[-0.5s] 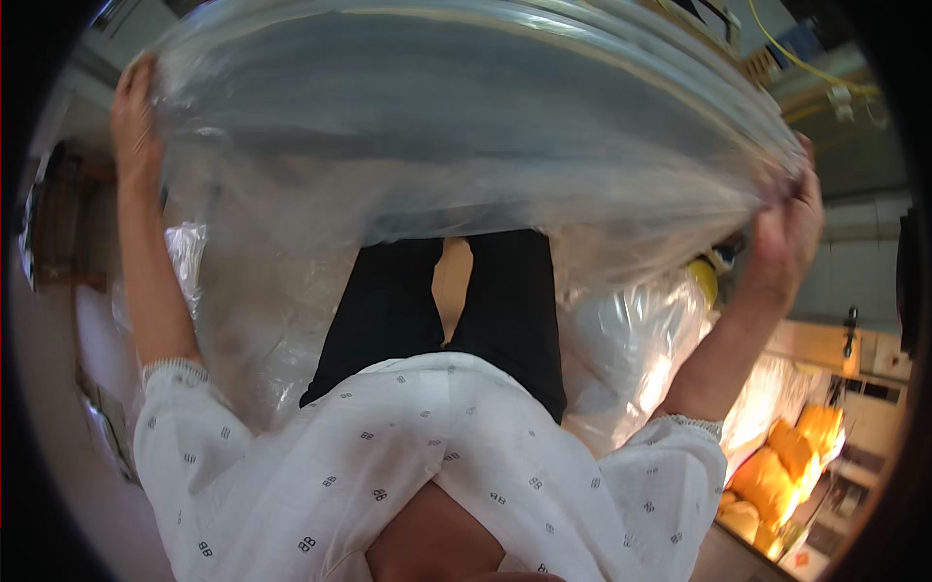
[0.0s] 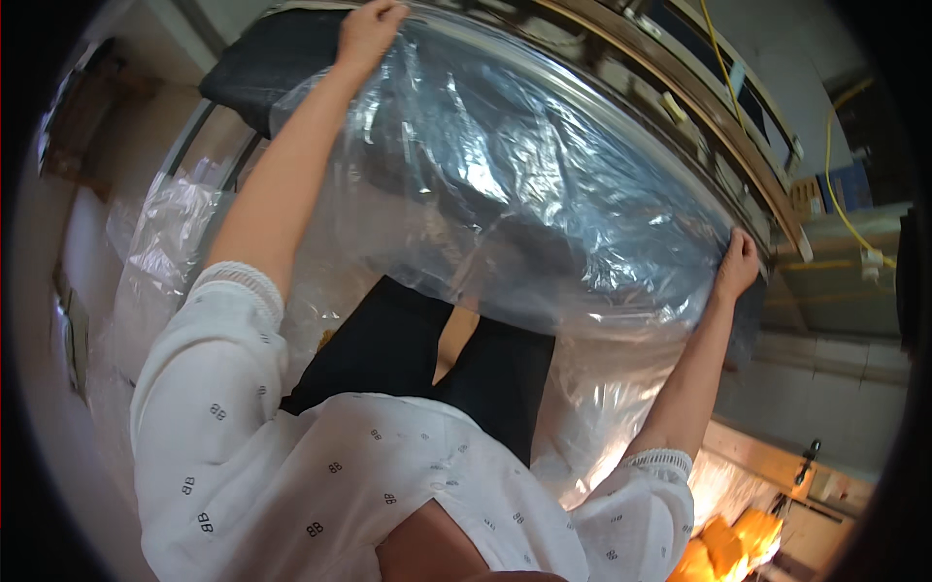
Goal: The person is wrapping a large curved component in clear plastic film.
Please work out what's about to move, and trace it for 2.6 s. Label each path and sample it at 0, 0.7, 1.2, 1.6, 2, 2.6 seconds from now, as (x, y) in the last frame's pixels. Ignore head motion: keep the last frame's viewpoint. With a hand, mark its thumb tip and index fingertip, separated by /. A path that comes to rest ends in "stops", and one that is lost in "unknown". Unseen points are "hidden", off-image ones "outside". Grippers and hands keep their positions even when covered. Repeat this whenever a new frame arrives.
clear plastic film sheet: (517, 196) (503, 176) (513, 176) (506, 179) (462, 221) (436, 285)
left hand: (403, 10)/(398, 9) (408, 1)/(393, 3) outside/(359, 3) (333, 16)/(340, 26) (281, 104)/(298, 100) (365, 211)/(371, 215)
right hand: (737, 228)/(735, 230) (742, 212)/(748, 230) (766, 223)/(754, 226) (729, 240)/(734, 244) (606, 274)/(594, 272) (420, 275)/(423, 279)

